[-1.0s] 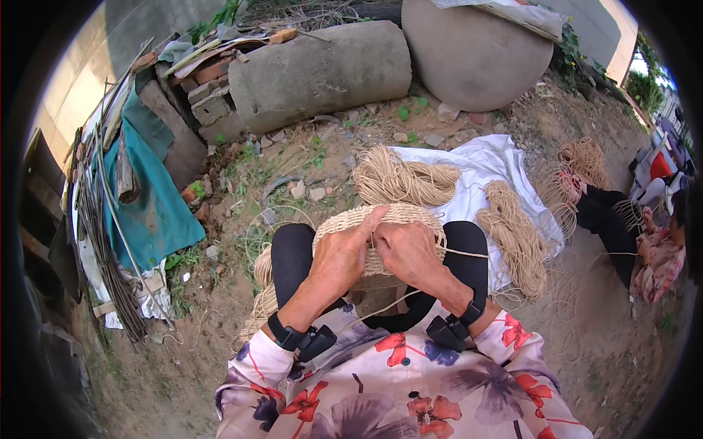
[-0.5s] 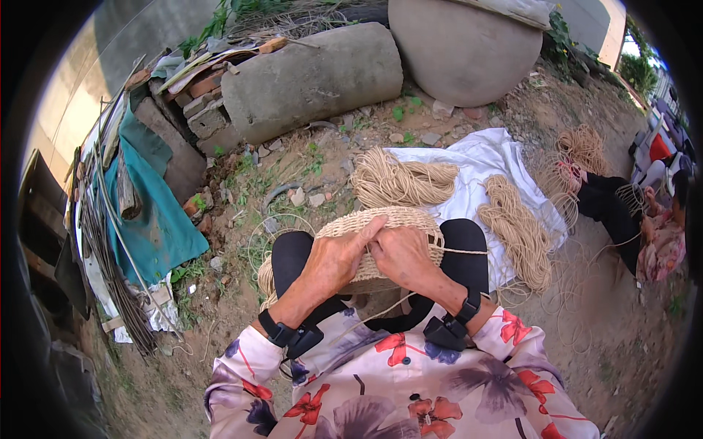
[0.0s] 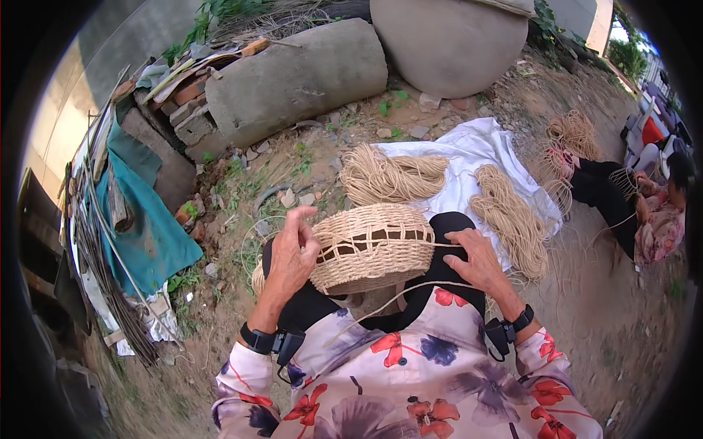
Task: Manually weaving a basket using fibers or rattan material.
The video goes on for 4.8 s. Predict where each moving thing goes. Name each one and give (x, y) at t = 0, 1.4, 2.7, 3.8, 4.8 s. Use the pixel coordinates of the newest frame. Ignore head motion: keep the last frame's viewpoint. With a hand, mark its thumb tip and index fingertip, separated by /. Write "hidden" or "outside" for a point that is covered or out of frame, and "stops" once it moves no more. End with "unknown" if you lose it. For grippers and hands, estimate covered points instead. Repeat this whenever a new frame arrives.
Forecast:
tan weaving cord strand: (439, 245) (293, 253) (225, 289) (267, 278) (277, 277)
left hand: (312, 244)/(312, 212) (333, 267)/(328, 263) (161, 308)/(161, 315) (319, 265)/(316, 268) (323, 263)/(331, 264)
right hand: (452, 253)/(454, 237) (459, 242)/(460, 237) (461, 241)/(462, 236) (435, 239)/(427, 237) (416, 253)/(413, 247)

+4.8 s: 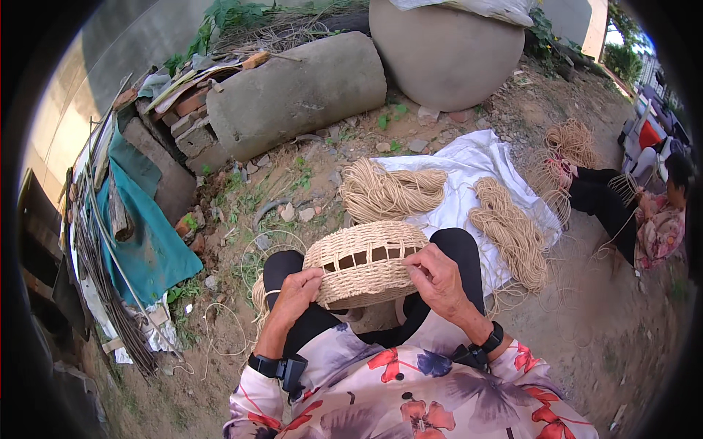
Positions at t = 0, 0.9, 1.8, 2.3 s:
woven straw basket: (366, 263) (376, 265) (401, 263) (381, 263)
tan weaving cord strand: (275, 293) (336, 310) (379, 303) (376, 310)
left hand: (320, 279)/(328, 280) (366, 273)/(373, 277) (384, 268)/(379, 245) (376, 260)/(375, 255)
right hand: (412, 269)/(409, 263) (445, 289)/(444, 283) (384, 304)/(375, 248) (401, 260)/(403, 261)

